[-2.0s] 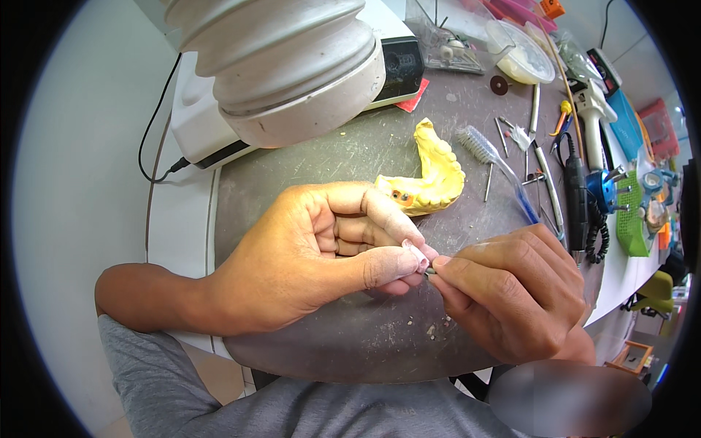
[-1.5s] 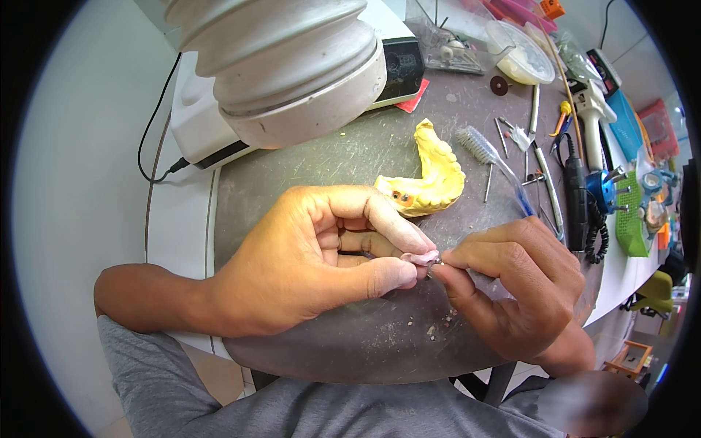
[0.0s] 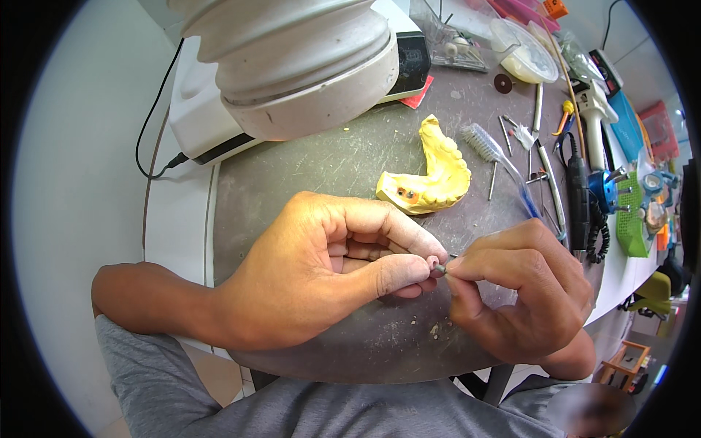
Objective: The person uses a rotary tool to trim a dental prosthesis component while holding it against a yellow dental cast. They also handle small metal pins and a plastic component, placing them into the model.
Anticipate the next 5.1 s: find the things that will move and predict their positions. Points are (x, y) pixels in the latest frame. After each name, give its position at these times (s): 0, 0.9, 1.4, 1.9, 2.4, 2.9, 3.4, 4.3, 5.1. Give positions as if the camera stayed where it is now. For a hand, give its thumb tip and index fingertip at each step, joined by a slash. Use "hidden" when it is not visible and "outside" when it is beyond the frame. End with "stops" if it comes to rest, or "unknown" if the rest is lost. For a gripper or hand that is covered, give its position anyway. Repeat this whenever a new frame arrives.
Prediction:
left hand: (418, 273)/(433, 257) (417, 285)/(430, 265) (411, 285)/(431, 266) (414, 288)/(425, 262) (410, 287)/(423, 265) (414, 285)/(425, 262) (413, 285)/(427, 265) (411, 288)/(423, 263) (412, 285)/(426, 245)
right hand: (460, 272)/(463, 262) (453, 274)/(463, 265) (448, 277)/(462, 266) (451, 275)/(460, 262) (450, 275)/(457, 263) (458, 278)/(466, 267) (457, 277)/(465, 266) (448, 277)/(460, 263) (438, 279)/(456, 256)

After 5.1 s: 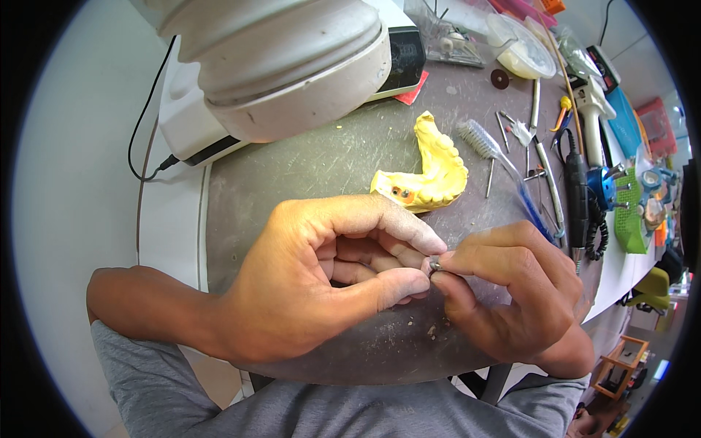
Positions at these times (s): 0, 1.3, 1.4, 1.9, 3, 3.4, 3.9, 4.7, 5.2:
small pink silicone gum piece: (427, 265) (444, 266) (443, 263) (437, 260) (441, 259) (436, 262) (439, 260) (430, 264) (433, 264)
small metal implant abutment: (435, 265) (436, 265) (434, 263) (426, 261) (433, 260) (429, 263) (432, 261) (421, 263) (425, 261)
left hand: (409, 286)/(423, 245) (416, 274)/(417, 259) (413, 276)/(412, 262) (404, 276)/(397, 269) (415, 270)/(410, 259) (405, 277)/(405, 263) (414, 275)/(409, 254) (407, 270)/(416, 214) (409, 266)/(420, 193)
right hand: (435, 280)/(454, 256) (437, 276)/(442, 250) (436, 273)/(440, 250) (431, 274)/(438, 250) (436, 271)/(439, 247) (436, 272)/(439, 249) (436, 274)/(440, 249) (435, 275)/(448, 255) (437, 274)/(445, 258)

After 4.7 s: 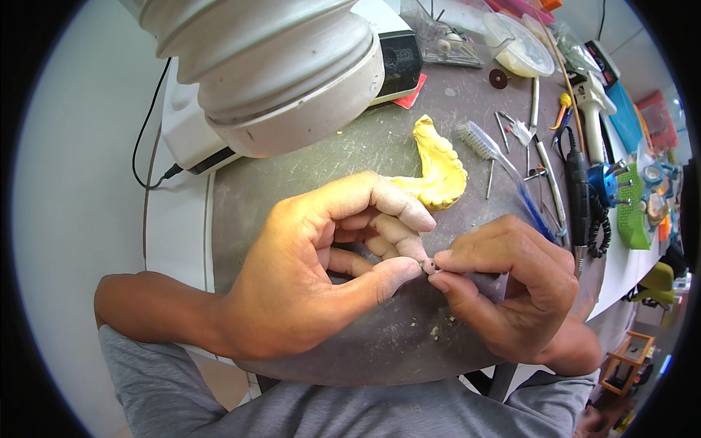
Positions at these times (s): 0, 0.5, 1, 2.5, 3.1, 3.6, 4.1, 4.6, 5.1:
small pink silicone gum piece: (430, 266) (434, 266) (433, 265) (427, 269) (422, 278) (390, 268) (385, 276) (378, 234) (376, 226)
small metal implant abutment: (422, 265) (426, 263) (427, 263) (436, 272) (428, 281) hidden hidden hidden (370, 220)
ivory dental crown bridge: hidden hidden hidden hidden hidden hidden (577, 161) (548, 188) (497, 229)
left hand: (408, 273)/(416, 217) (410, 268)/(420, 196) (416, 280)/(426, 245) (410, 287)/(420, 260) (407, 295)/(416, 269) (387, 282)/(400, 260) (386, 287)/(386, 268) (370, 251)/(381, 227) (371, 238)/(377, 214)
right hand: (436, 276)/(448, 256) (438, 275)/(446, 260) (432, 279)/(441, 259) (447, 276)/(458, 265) (439, 284)/(446, 270) (526, 265)/(540, 237) (566, 228)/(583, 199) (585, 161)/(583, 157) (547, 237)/(547, 220)

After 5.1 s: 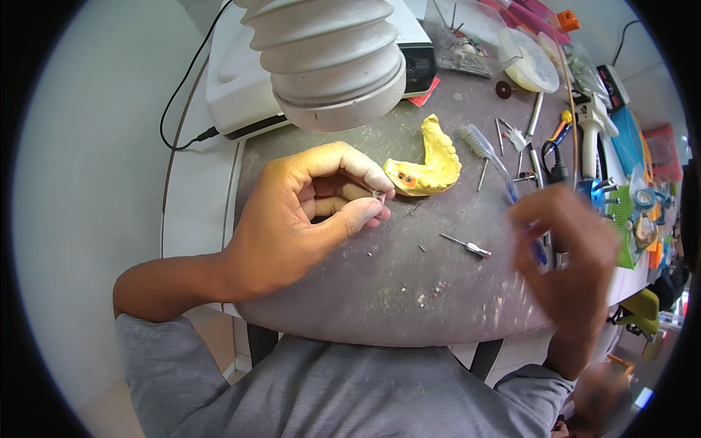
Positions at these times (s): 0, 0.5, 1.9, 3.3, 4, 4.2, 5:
small pink silicone gum piece: (380, 199) (391, 217) (429, 235) hidden hidden hidden hidden
small metal implant abutment: (376, 194) (378, 203) (413, 237) (411, 235) (412, 240) stops
ivory dental crown bridge: (483, 217) (401, 254) (407, 256) (421, 235) (421, 243) stops
left hand: (375, 209)/(382, 189) (382, 219)/(383, 197) (393, 247)/(388, 238) (392, 245)/(391, 233) (395, 253)/(395, 240) stops
right hand: (527, 230)/(526, 214) (411, 260)/(428, 241) (430, 243)/(436, 225) (424, 248)/(420, 223) (420, 253)/(415, 223) (425, 253)/(429, 232) (422, 258)/(432, 236)

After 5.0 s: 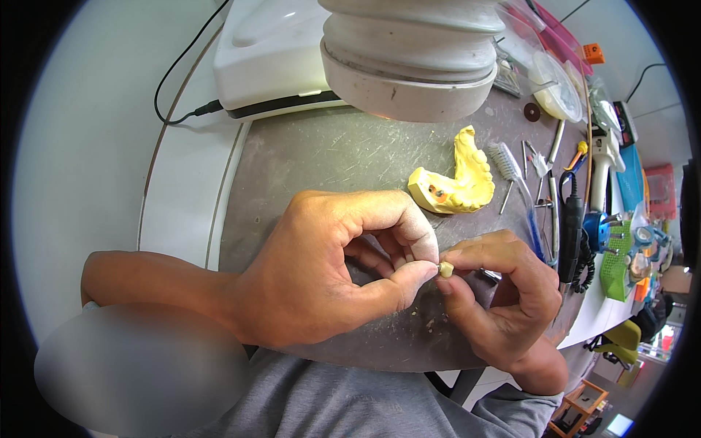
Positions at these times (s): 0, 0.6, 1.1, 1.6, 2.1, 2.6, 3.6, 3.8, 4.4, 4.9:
small pink silicone gum piece: hidden hidden hidden hidden hidden (465, 252) (460, 249) (459, 250) (448, 259) (446, 264)
small metal implant abutment: (438, 266) (438, 268) (435, 266) (432, 267) (436, 264) (433, 250) (438, 249) (441, 250) (440, 255) (440, 261)
ivory dental crown bridge: (446, 269) (446, 270) (442, 269) (440, 268) (444, 264) (512, 220) hidden hidden (511, 224) (511, 224)
left hand: (417, 280)/(418, 264) (418, 280)/(417, 265) (414, 279)/(415, 267) (413, 279)/(412, 264) (417, 276)/(415, 263) (411, 261)/(409, 251) (419, 260)/(415, 249) (419, 265)/(415, 250) (420, 269)/(417, 258) (418, 278)/(416, 264)
right hand: (440, 281)/(456, 259) (433, 281)/(450, 260) (433, 281)/(450, 259) (431, 281)/(445, 260) (435, 276)/(447, 253) (517, 231)/(525, 220) (465, 262)/(454, 243) (462, 266)/(454, 242) (452, 272)/(451, 252) (440, 280)/(452, 259)

